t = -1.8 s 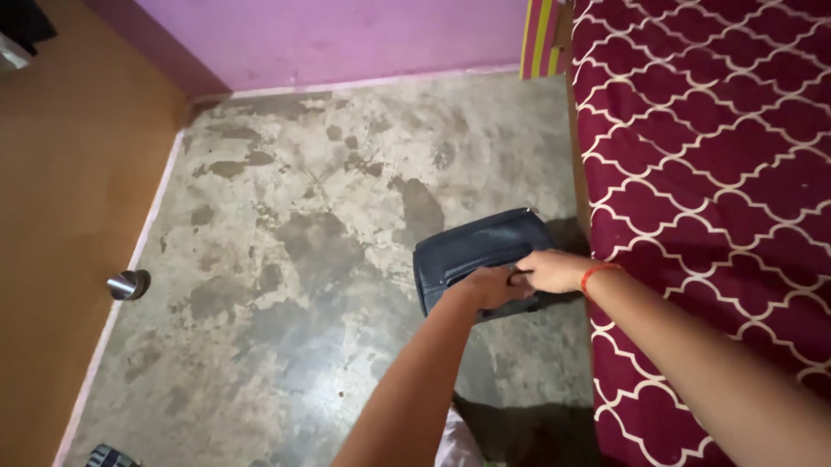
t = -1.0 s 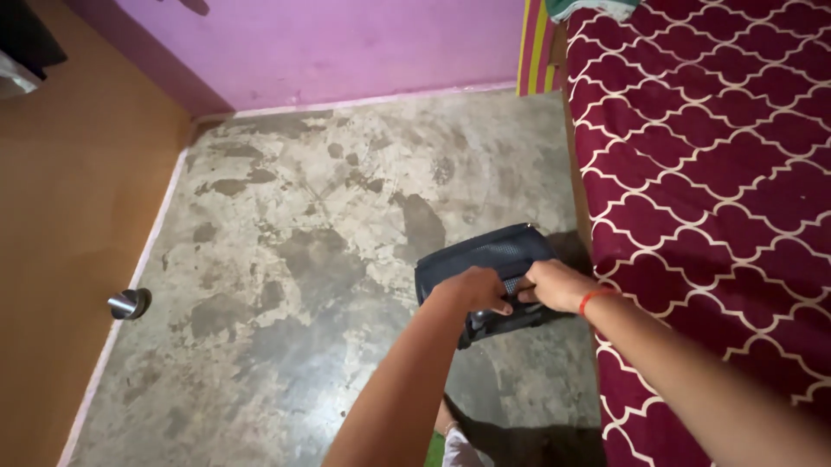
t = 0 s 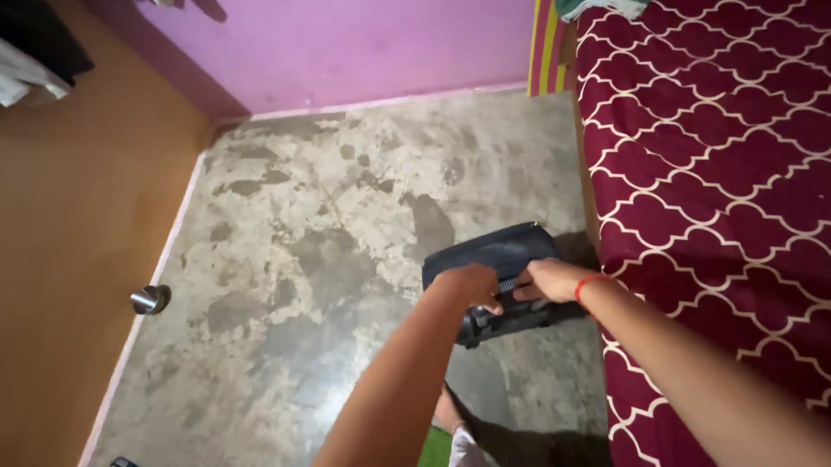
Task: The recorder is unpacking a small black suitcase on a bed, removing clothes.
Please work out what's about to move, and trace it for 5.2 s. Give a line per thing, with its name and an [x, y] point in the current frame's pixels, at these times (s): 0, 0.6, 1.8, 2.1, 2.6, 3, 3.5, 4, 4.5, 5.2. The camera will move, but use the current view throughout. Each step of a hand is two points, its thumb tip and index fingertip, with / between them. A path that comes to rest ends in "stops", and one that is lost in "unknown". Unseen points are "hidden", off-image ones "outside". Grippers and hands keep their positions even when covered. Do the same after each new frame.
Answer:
small black suitcase: [495, 279] [498, 271] [490, 271] [489, 263] [489, 255] [493, 254] [486, 257] [487, 252] [537, 253] outside
left hand: [499, 316]/[494, 302] [488, 329]/[485, 321] [480, 319]/[479, 304] [475, 308]/[478, 263] [475, 290]/[476, 247] [474, 276]/[470, 263] [476, 273]/[474, 260] [479, 255]/[481, 232] [524, 208]/[529, 169] outside
right hand: [517, 296]/[518, 291] [511, 310]/[511, 309] [502, 307]/[505, 303] [500, 303]/[511, 295] [499, 286]/[502, 276] [501, 253]/[492, 246] [500, 252]/[498, 251] [521, 237]/[504, 220] [588, 198]/[574, 162] outside

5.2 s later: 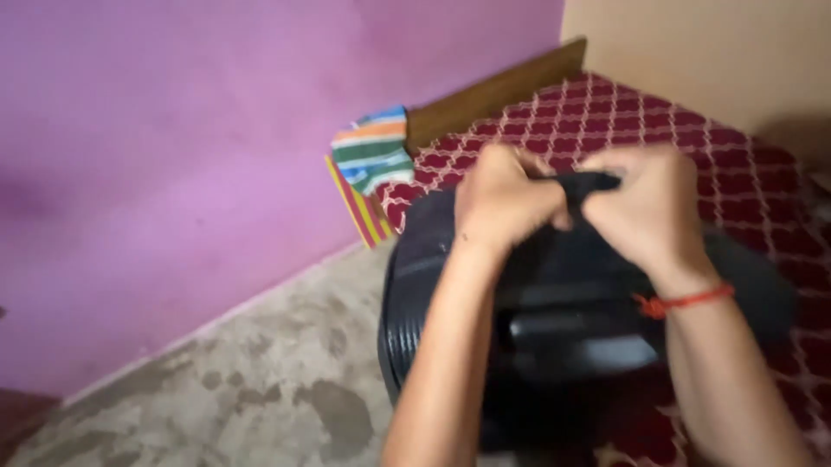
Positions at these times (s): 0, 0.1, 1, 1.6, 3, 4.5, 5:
small black suitcase: [571, 309] [584, 292] [746, 222] [756, 230] [706, 205] [688, 200] [692, 206]
left hand: [564, 226]/[553, 202] [585, 194]/[577, 169] [784, 109]/[804, 80] [777, 137]/[792, 125] [779, 145]/[749, 126] [762, 113]/[741, 116] [720, 119]/[741, 97]
right hand: [564, 204]/[569, 183] [588, 184]/[594, 166] outside/[829, 93] [824, 143]/outside [828, 199]/outside [736, 133]/[757, 148] [743, 135]/[767, 152]

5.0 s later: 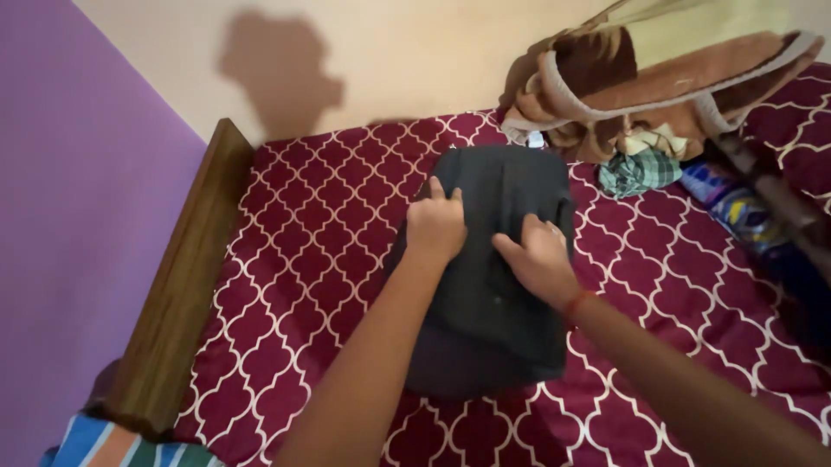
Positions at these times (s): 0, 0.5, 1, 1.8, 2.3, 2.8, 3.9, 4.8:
small black suitcase: [486, 270] [532, 280] [530, 318] [562, 352] [573, 362] [573, 362] [519, 319] [549, 330]
left hand: [455, 217]/[451, 184] [562, 212]/[565, 193] [684, 296]/[675, 262] [526, 265]/[522, 254] [519, 265]/[517, 255] [594, 237]/[587, 232] [661, 240]/[658, 241] [613, 229]/[605, 230]
right hand: [497, 238]/[524, 236] [614, 243]/[643, 240] [704, 326]/[703, 313] [693, 302]/[691, 293] [739, 320]/[732, 309] [727, 274]/[715, 267] [669, 240]/[663, 234] [689, 244]/[685, 242]

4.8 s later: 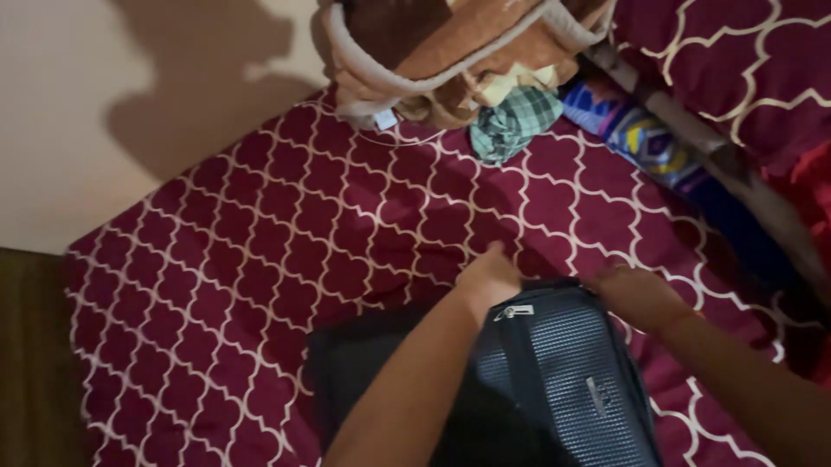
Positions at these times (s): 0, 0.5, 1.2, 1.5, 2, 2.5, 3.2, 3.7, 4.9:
small black suitcase: [483, 396] [475, 395] [464, 415] [464, 409] [476, 389] [475, 395] [493, 390] [509, 388] [511, 421]
left hand: [512, 288]/[504, 287] [467, 321]/[469, 300] [513, 379]/[513, 345] [531, 427]/[530, 385] outside outside outside outside outside
right hand: [600, 294]/[594, 287] [572, 290]/[566, 284] [619, 392]/[612, 378] [649, 437]/[637, 419] outside outside outside outside outside

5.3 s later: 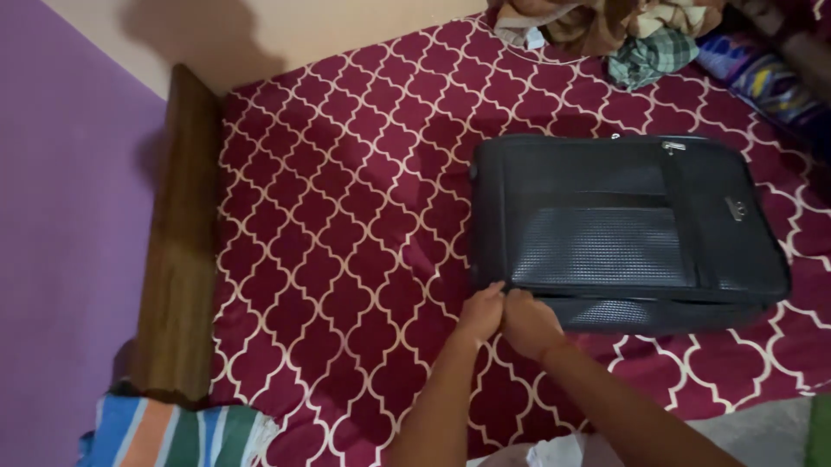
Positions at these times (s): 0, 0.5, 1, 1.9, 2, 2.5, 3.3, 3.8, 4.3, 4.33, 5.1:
small black suitcase: [623, 233] [614, 224] [621, 240] [621, 240] [616, 237] [625, 216] [655, 150] [642, 178] stops
left hand: [498, 289]/[504, 282] [513, 253]/[508, 275] [570, 197]/[547, 202] [537, 130]/[525, 134] [527, 129]/[513, 136] [533, 116]/[512, 125] [520, 107]/[534, 118] [579, 178]/[556, 156] [577, 219]/[559, 191] [576, 220]/[556, 192] [624, 179]/[612, 170]
right hand: [508, 316]/[515, 305] [522, 293]/[524, 274] [647, 221]/[643, 210] [625, 111]/[625, 110] [618, 118]/[625, 115] [599, 105]/[601, 109] [530, 107]/[527, 110] [611, 174]/[606, 138] [645, 236]/[631, 196] [646, 237]/[635, 200] [679, 179]/[674, 158]

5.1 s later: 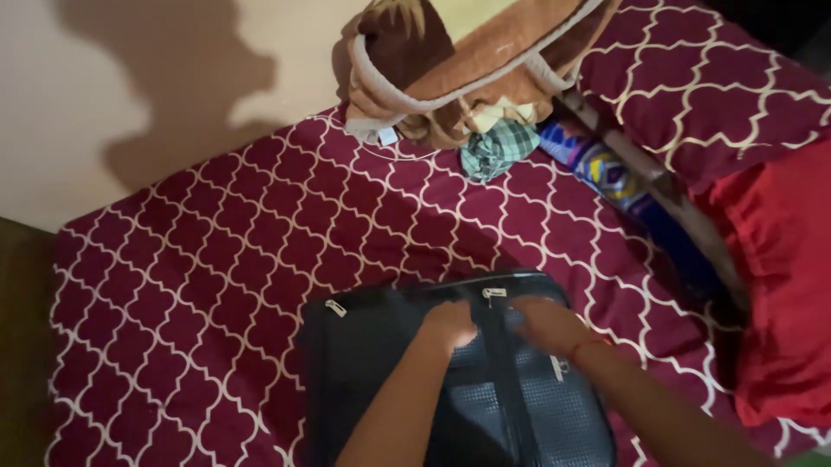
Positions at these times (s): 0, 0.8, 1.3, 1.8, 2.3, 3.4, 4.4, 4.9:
small black suitcase: [457, 387] [450, 377] [468, 420] outside outside [408, 448] [416, 379] [434, 391]
left hand: [472, 327]/[462, 310] [487, 397]/[467, 335] outside/[527, 382] outside/[580, 370] [527, 374]/[516, 352] [208, 390]/[204, 386] [251, 409]/[259, 407] [301, 384]/[309, 379]
right hand: [516, 330]/[511, 302] [546, 352]/[574, 322] [568, 339]/[584, 341] [557, 313]/[576, 296] [428, 333]/[450, 278] [226, 439]/[249, 366] outside/[330, 441] [351, 460]/[359, 420]

